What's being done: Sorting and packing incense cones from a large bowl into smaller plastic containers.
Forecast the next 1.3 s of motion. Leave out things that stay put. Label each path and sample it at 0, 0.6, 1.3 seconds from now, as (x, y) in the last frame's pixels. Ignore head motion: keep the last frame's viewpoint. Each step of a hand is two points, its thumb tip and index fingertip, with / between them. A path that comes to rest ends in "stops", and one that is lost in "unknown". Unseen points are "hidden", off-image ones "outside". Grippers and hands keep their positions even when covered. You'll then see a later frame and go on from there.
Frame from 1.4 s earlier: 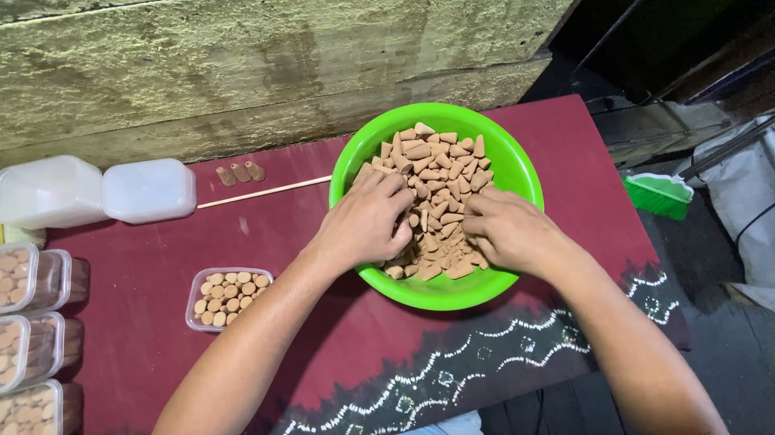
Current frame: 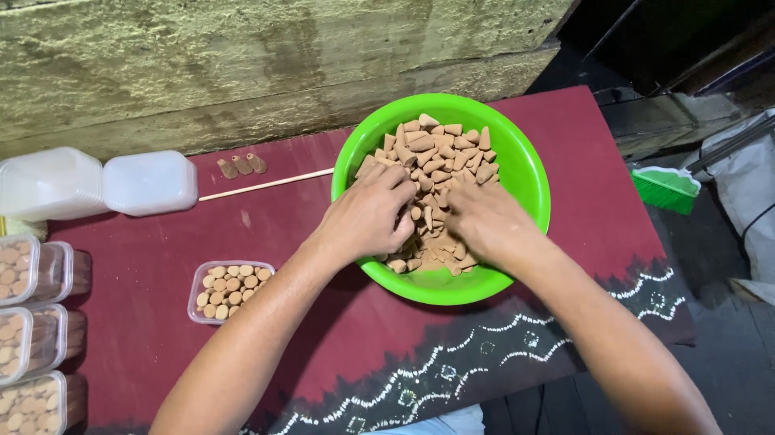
left hand: (407, 219)/(403, 207) (405, 219)/(402, 206) (412, 209)/(420, 197)
right hand: (455, 227)/(453, 231) (424, 239)/(430, 225) (455, 229)/(461, 214)

